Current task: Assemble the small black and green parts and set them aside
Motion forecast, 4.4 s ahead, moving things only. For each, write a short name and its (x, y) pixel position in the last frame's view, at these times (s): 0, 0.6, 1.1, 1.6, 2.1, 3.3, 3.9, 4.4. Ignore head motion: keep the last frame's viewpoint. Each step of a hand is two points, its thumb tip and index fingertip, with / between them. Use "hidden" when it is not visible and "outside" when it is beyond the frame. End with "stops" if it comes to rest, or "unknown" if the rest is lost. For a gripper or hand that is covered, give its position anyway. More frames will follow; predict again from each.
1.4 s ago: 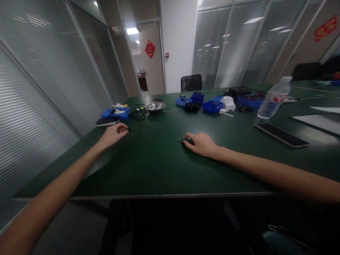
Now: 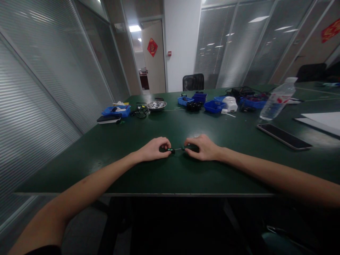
small black and green part: (172, 150) (172, 150) (172, 150) (174, 151) (174, 150) (119, 130) hidden hidden
small dark-handled screwdriver: (189, 148) (188, 148) (187, 148) (186, 149) (188, 145) (188, 141) stops
left hand: (171, 154)/(170, 151) (171, 153)/(170, 151) (172, 153)/(171, 151) (175, 155)/(174, 151) (175, 155)/(176, 145) (119, 132)/(120, 131) (88, 134)/(88, 132) (88, 135)/(88, 135)
right hand: (186, 151)/(186, 149) (186, 151)/(185, 148) (185, 153)/(183, 149) (183, 153)/(181, 149) (183, 148)/(183, 144) (185, 143)/(186, 141) stops

